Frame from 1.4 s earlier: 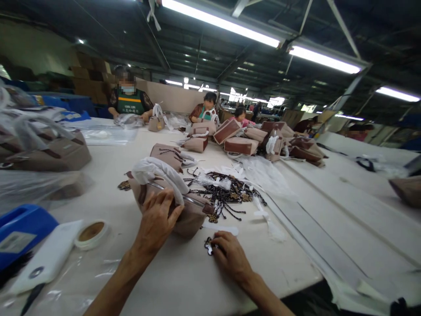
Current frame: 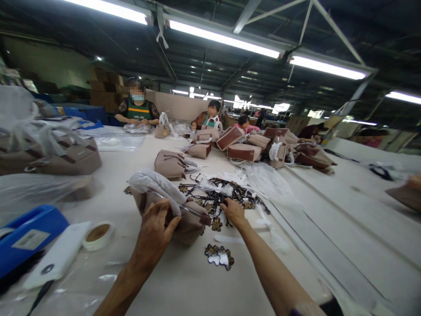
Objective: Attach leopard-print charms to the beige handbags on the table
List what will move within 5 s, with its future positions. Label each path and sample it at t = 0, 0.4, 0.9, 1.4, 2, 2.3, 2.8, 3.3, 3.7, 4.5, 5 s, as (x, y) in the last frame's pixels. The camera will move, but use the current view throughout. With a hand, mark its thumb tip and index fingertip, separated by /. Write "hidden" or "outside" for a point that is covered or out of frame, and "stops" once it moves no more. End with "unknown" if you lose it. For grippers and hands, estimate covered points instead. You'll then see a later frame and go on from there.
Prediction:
beige handbag with wrapped handles: (172, 215) (170, 218) (171, 220) (174, 223) (168, 226) (158, 221) stops
dark braided cord: hidden (237, 215) (239, 217) (256, 265) (254, 269) (243, 272) (171, 267) (163, 266) (163, 264) (154, 278) (155, 277)
metal key ring: hidden hidden hidden hidden (228, 240) (231, 235) (184, 245) (173, 243) (172, 239) (166, 244) (160, 247)
left hand: (178, 215)/(172, 202) (173, 218)/(172, 207) (180, 194)/(180, 196) (191, 206)/(186, 210) (181, 218)/(178, 206) (201, 238)/(203, 238) (179, 243)/(186, 241) (168, 238)/(173, 241) (164, 236)/(165, 239) (163, 238)/(159, 249) (160, 237)/(158, 250)
right hand: (223, 203)/(225, 202) (232, 198)/(234, 199) (239, 204)/(235, 201) (235, 239)/(232, 235) (230, 242)/(227, 240) (230, 238)/(229, 236) (186, 238)/(192, 234) (175, 235)/(182, 231) (174, 232)/(181, 230) (157, 267)/(161, 232) (162, 254)/(159, 238)

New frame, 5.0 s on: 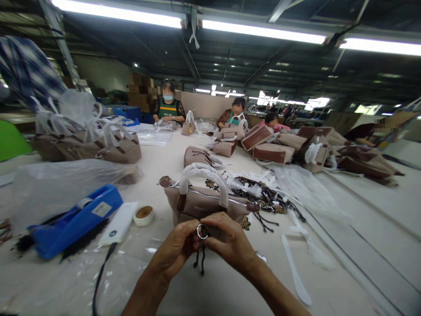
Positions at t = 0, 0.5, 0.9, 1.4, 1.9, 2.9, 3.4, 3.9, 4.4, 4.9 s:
dark braided cord: (201, 256) (212, 262) (203, 268) (214, 273) (220, 260) (241, 265) (237, 265) (227, 260) (224, 258) (226, 280)
metal key ring: (203, 232) (212, 233) (209, 229) (206, 228) (206, 230) (205, 231) (206, 231) (205, 233) (201, 237) (204, 244)
leopard-print bear charm: hidden hidden hidden (206, 253) (203, 254) (196, 254) (196, 256) (193, 255) (186, 257) (185, 245)
left hand: (203, 223)/(200, 234) (208, 237)/(207, 242) (208, 238)/(207, 237) (206, 228)/(205, 230) (203, 228)/(198, 235) (202, 238)/(199, 235) (207, 236)/(205, 237) (203, 232)/(200, 237) (199, 234)/(195, 239) (201, 242)/(201, 245)
right hand: (204, 238)/(202, 223) (210, 230)/(206, 225) (212, 229)/(209, 227) (208, 235)/(206, 233) (206, 235)/(207, 233) (209, 232)/(211, 229) (204, 231)/(210, 228) (206, 233)/(208, 228) (204, 235)/(205, 241) (209, 243)/(210, 242)

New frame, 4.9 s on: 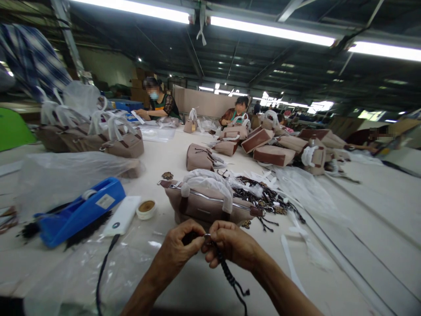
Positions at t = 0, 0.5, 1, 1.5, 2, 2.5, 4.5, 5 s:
dark braided cord: (229, 275) (233, 265) (227, 256) (225, 254) (223, 252) stops
metal key ring: (207, 239) (208, 237) (208, 236) (209, 239) (202, 225) (203, 223) hidden (197, 230)
leopard-print bear charm: (189, 239) (193, 253) (202, 261) (200, 257) (202, 248) hidden (168, 175) (168, 175)
left hand: (204, 237)/(204, 240) (206, 234)/(204, 240) (207, 235)/(204, 240) (208, 243)/(205, 248) (201, 226)/(197, 229) (203, 226)/(202, 233) (186, 253)/(190, 251) (197, 232)/(195, 237)
right hand: (212, 238)/(213, 237) (212, 235)/(213, 237) (211, 233)/(211, 234) (214, 241)/(213, 241) (211, 244)/(210, 239) (195, 239)/(195, 235) (153, 197)/(162, 187) (236, 227)/(234, 230)

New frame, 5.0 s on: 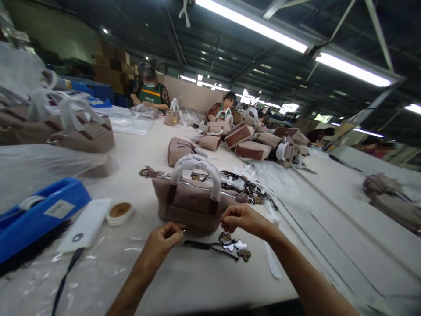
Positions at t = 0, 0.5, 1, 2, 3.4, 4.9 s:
metal key ring: (183, 232) (199, 225) (201, 223) (202, 226) (199, 225) (182, 238)
leopard-print bear charm: (226, 238) (226, 242) (225, 247) (215, 247) (210, 244) (186, 256)
left hand: (183, 233)/(181, 239) (199, 226)/(196, 232) (199, 227)/(199, 232) (197, 232)/(202, 238) (193, 232)/(199, 236) (180, 239)/(176, 244)
right hand: (224, 223)/(221, 227) (225, 242)/(224, 236) (218, 234)/(217, 230) (209, 232)/(209, 231) (206, 231)/(206, 231) (200, 238)/(201, 240)

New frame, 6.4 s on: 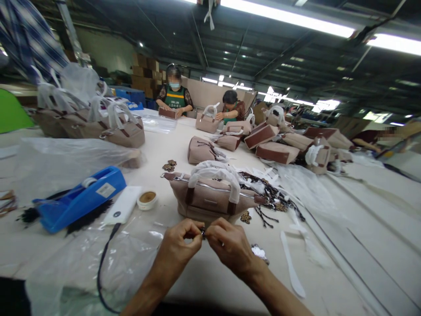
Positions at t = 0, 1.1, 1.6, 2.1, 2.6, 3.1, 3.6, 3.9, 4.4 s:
dark braided cord: (207, 235) (235, 269) (235, 269) (235, 255) (237, 255) (244, 254) (250, 242) (247, 238) (244, 233)
metal key ring: (203, 233) (203, 233) (211, 231) (212, 229) (222, 221) (235, 219) (242, 208) (243, 204) (240, 201)
leopard-print bear charm: hidden (209, 256) (214, 249) (212, 245) (222, 232) (233, 240) hidden hidden hidden
left hand: (199, 236)/(201, 243) (204, 227)/(202, 229) (212, 228)/(208, 233) (210, 229)/(206, 235) (222, 218)/(218, 222) (234, 218)/(230, 220) (237, 200)/(237, 201) (240, 195)/(235, 199) (240, 194)/(238, 199)
right hand: (210, 235)/(204, 239) (210, 232)/(207, 230) (215, 231)/(217, 230) (218, 233)/(215, 229) (227, 221)/(221, 222) (239, 216)/(236, 223) (247, 205)/(245, 212) (247, 201)/(246, 208) (243, 197)/(246, 204)

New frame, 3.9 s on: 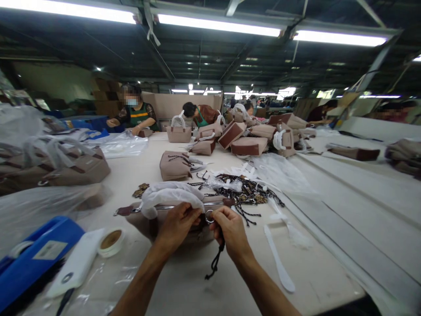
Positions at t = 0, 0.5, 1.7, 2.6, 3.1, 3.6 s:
dark braided cord: (217, 256) (213, 252) (226, 249) (223, 258) (212, 262) (208, 287)
metal key ring: (210, 217) (205, 215) (204, 219) (204, 219) (201, 218) hidden
leopard-print bear charm: hidden hidden (211, 245) (209, 237) (204, 239) hidden
left hand: (204, 209)/(200, 215) (202, 208)/(203, 214) (201, 209)/(200, 218) (202, 240)/(203, 231) (201, 234)/(204, 227) (209, 232)/(207, 223)
right hand: (213, 212)/(215, 220) (208, 209)/(212, 217) (203, 216)/(204, 216) (207, 225)/(211, 220) (207, 229)/(210, 225) unknown

